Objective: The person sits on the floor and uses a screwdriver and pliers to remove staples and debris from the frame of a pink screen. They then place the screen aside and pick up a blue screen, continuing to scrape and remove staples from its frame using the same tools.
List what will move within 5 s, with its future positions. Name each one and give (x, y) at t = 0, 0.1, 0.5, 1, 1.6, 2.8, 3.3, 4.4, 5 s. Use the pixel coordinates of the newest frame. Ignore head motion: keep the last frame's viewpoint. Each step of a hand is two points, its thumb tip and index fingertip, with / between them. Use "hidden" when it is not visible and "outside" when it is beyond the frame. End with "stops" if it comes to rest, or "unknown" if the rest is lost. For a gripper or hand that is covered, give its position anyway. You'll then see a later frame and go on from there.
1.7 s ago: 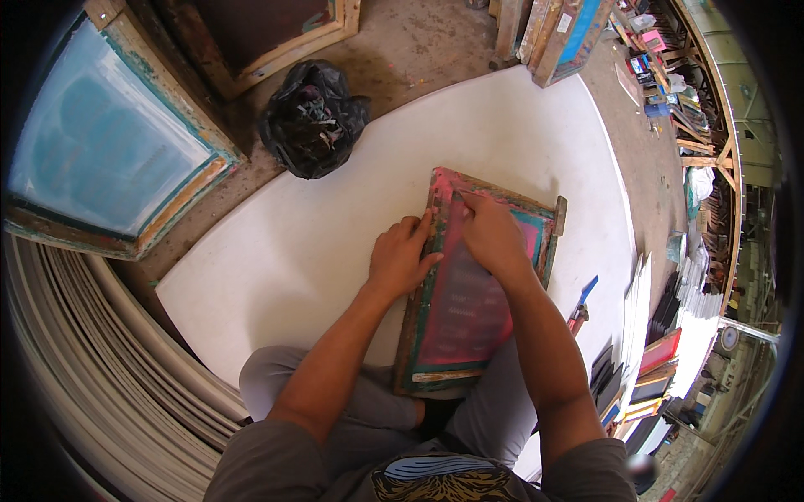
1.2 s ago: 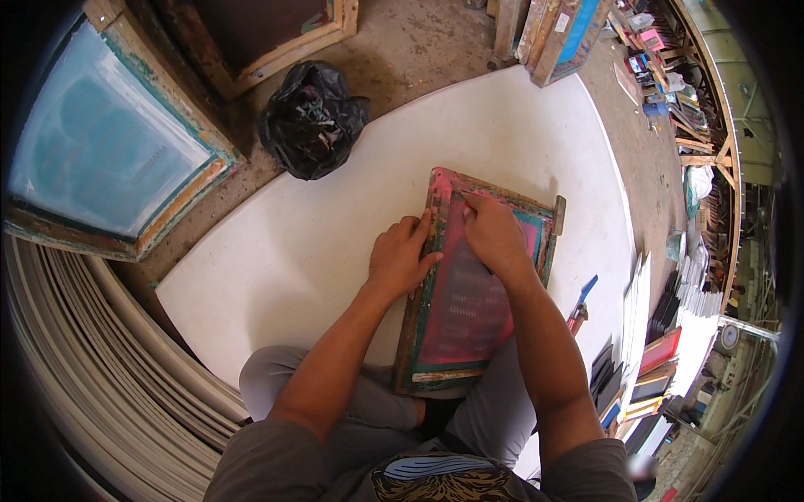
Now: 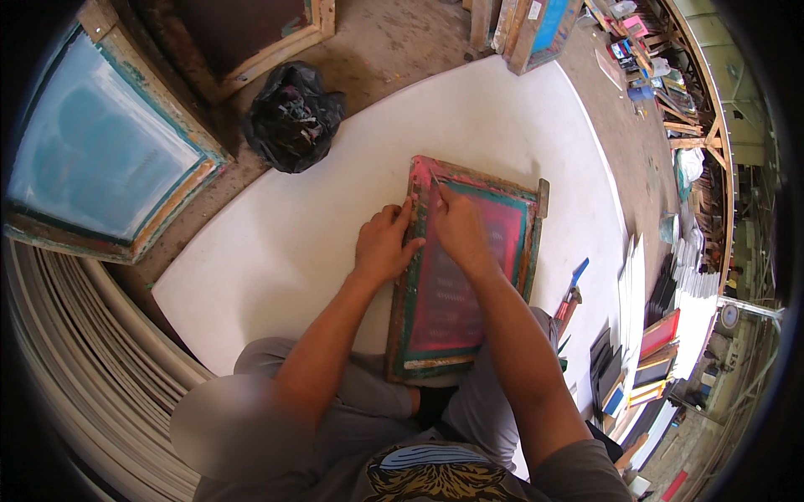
right hand: (443, 201)/(443, 190) (444, 201)/(443, 192) (450, 205)/(450, 193) (448, 205)/(448, 191) (442, 198)/(440, 183) (444, 210)/(445, 196) (434, 215)/(438, 200) (444, 211)/(444, 186) (449, 210)/(445, 190)

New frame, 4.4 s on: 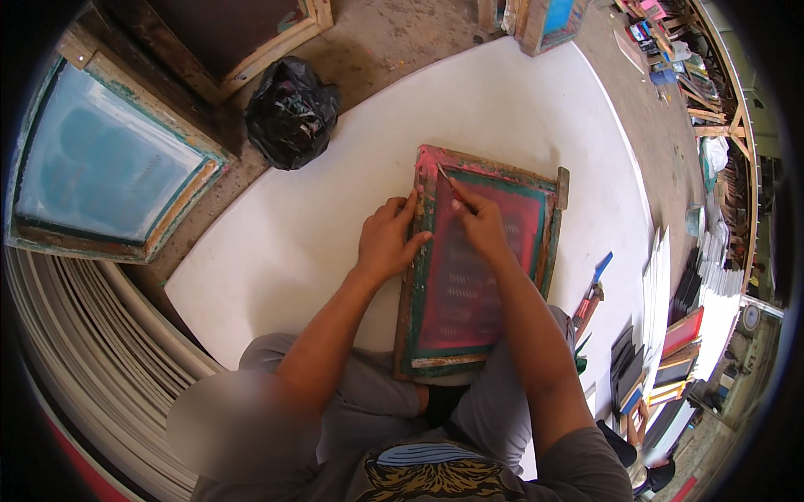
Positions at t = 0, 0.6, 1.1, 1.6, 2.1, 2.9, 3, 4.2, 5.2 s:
brown-handled screwdriver: (455, 190) (449, 178) (445, 230) (445, 251) stops
black pliers: (478, 215) (478, 215) (478, 215) (472, 218) (470, 187) (459, 180) (459, 179) (458, 186) (451, 174)
right hand: (453, 203)/(454, 176) (458, 201)/(454, 181) (452, 229)/(463, 218) (469, 238)/(483, 218) (470, 200)/(470, 193) (464, 193)/(471, 183) (463, 193)/(472, 183) (457, 199)/(462, 183) (466, 194)/(475, 176)

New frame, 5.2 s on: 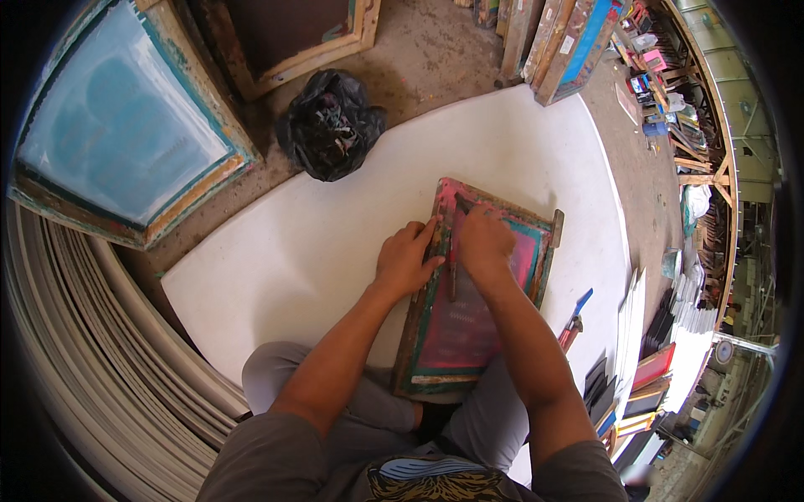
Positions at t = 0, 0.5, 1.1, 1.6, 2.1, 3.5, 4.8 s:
pink screen in wooden frame: (472, 291) (471, 290) (476, 288) (466, 291) (466, 291) (486, 307) (473, 292)
brown-handled screwdriver: (452, 276) (452, 276) (452, 276) (452, 276) (452, 276) (451, 296) (537, 317)
black pliers: (466, 207) (466, 210) (469, 223) (416, 194) (355, 181) (484, 296) (554, 332)
left hand: (439, 260)/(432, 218) (440, 260)/(433, 218) (437, 261)/(430, 219) (376, 175)/(395, 168) (327, 156)/(350, 142) (423, 327)/(425, 293) (383, 305)/(370, 272)
right hand: (474, 226)/(483, 211) (474, 230)/(477, 216) (456, 239)/(457, 231) (406, 204)/(405, 198) (361, 181)/(365, 186) (453, 286)/(458, 287) (532, 315)/(537, 320)

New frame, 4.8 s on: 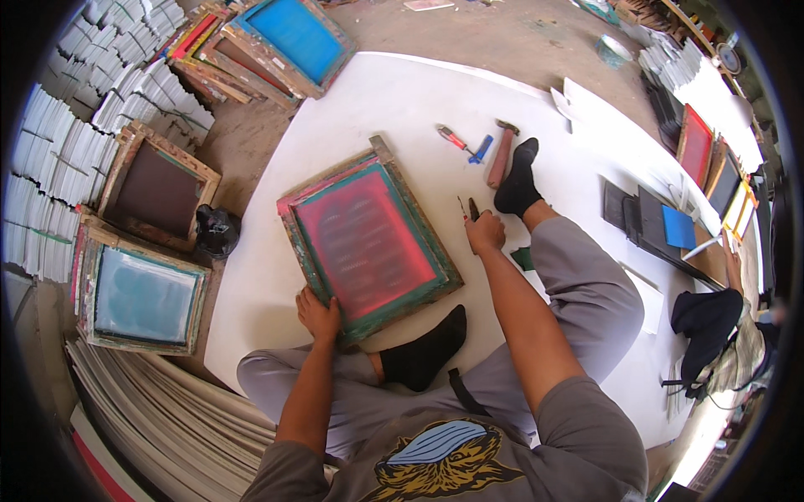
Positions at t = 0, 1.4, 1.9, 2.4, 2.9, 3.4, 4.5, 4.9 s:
pink screen in wooden frame: (366, 243) (305, 192) (313, 203) (305, 204) (305, 208) (303, 214) (322, 206) (220, 249)
brown-handled screwdriver: (465, 215) (445, 235) stops
left hand: (334, 301)/(305, 285) (245, 253)/(257, 240) (230, 262)/(245, 241) (204, 225)/(225, 221) (184, 235)/(202, 206) (181, 210)/(201, 213) (247, 255)/(248, 245) (175, 316)/(178, 304)
right hand: (467, 217)/(483, 217) (397, 197)/(410, 174) (410, 191)/(413, 191) (431, 153)/(416, 154) (409, 111)/(385, 133) (425, 99)/(392, 103) (417, 163)/(403, 156) (301, 191)/(311, 200)

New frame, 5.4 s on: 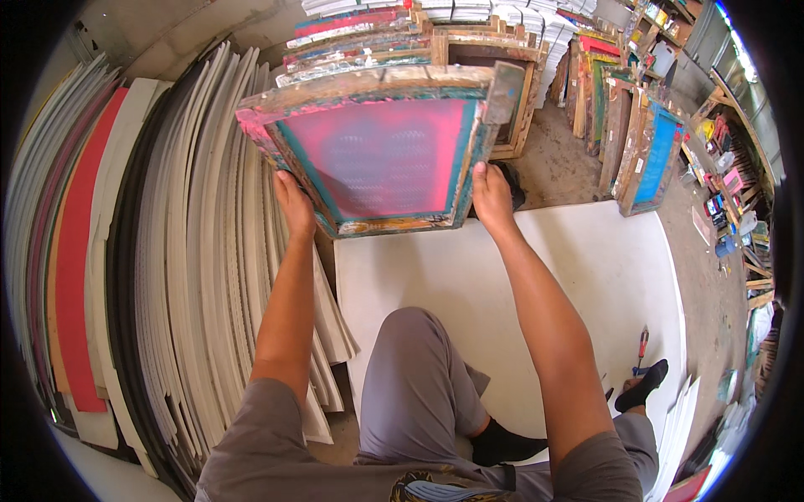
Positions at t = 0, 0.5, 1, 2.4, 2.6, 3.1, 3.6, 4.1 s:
left hand: (280, 170)/(289, 159) (291, 170)/(297, 161) (303, 156)/(299, 154) (439, 199)/(437, 190) (510, 222)/(512, 217) (594, 239)/(587, 240) (640, 169)/(632, 175) (644, 142)/(627, 131)
right hand: (479, 162)/(476, 171) (461, 155)/(459, 164) (454, 139)/(454, 140) (476, 194)/(483, 187) (523, 218)/(526, 211) (596, 238)/(594, 234) (636, 178)/(635, 175) (629, 153)/(640, 149)

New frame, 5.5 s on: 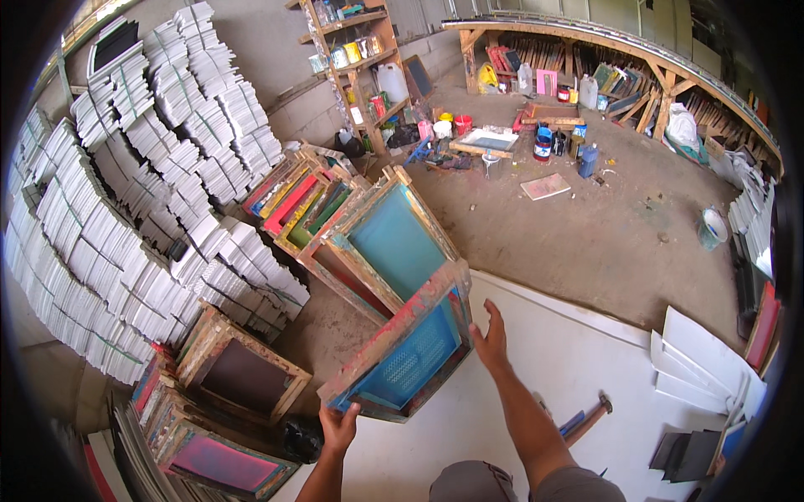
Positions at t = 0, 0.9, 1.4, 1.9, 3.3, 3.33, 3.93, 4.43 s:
bright blue screen in wooden frame: (408, 355) (400, 431) (408, 433) (405, 435) (418, 437) (416, 436) (429, 432) (444, 439)
left hand: (357, 404)/(341, 384) (321, 470)/(308, 450) (329, 476)/(309, 457) (329, 468)/(332, 459) (363, 458)/(356, 456) (364, 458)/(357, 456) (382, 454)/(373, 455) (400, 468)/(389, 476)
right hand: (467, 325)/(484, 301) (482, 373)/(459, 363) (478, 408)/(481, 392) (471, 415)/(477, 398) (483, 461)/(497, 451) (484, 460)/(497, 451) (500, 448)/(513, 439) (495, 467)/(516, 452)

